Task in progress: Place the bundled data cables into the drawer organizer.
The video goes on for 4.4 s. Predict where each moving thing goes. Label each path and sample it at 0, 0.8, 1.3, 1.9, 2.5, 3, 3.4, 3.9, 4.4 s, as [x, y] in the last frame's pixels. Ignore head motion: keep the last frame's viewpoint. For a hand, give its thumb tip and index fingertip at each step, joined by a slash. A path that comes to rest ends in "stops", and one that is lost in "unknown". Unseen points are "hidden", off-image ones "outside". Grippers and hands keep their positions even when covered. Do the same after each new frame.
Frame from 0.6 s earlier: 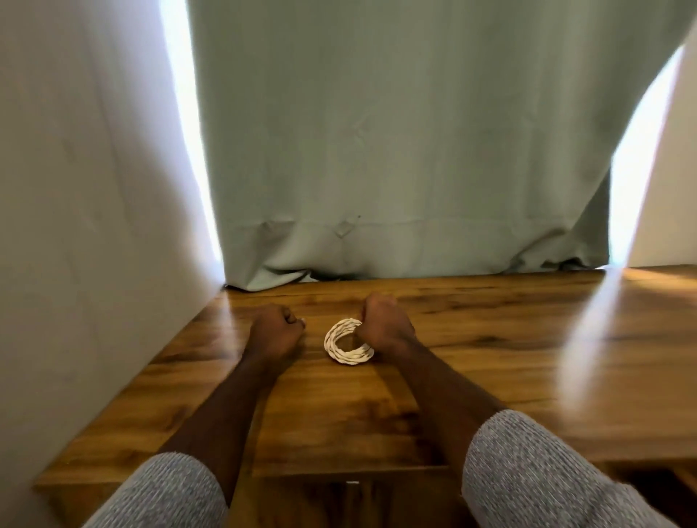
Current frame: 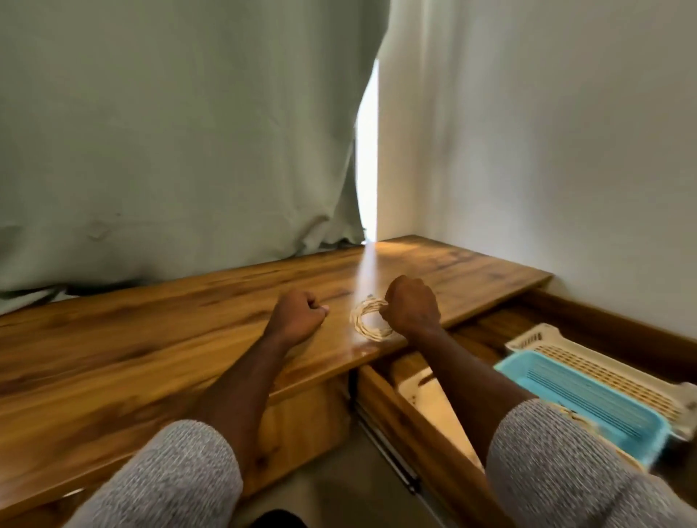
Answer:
coiled white data cable: [372, 319] [646, 371] [644, 383] outside outside outside hidden hidden hidden
wooden drawer: [534, 408] [534, 408] [534, 408] [534, 408] [560, 445] [506, 383] [468, 359] [471, 356] [476, 362]
left hand: [327, 310]/[314, 322] [531, 357]/[522, 364] [550, 363]/[540, 368] [625, 407]/[611, 411] outside [504, 432]/[519, 400] [385, 423]/[395, 383] [367, 414]/[376, 378] [351, 409]/[354, 374]
right hand: [382, 309]/[390, 297] [634, 367]/[650, 364] [628, 375]/[646, 368] outside outside [534, 405]/[551, 375] [416, 392]/[424, 362] [395, 402]/[401, 363] [387, 347]/[387, 348]

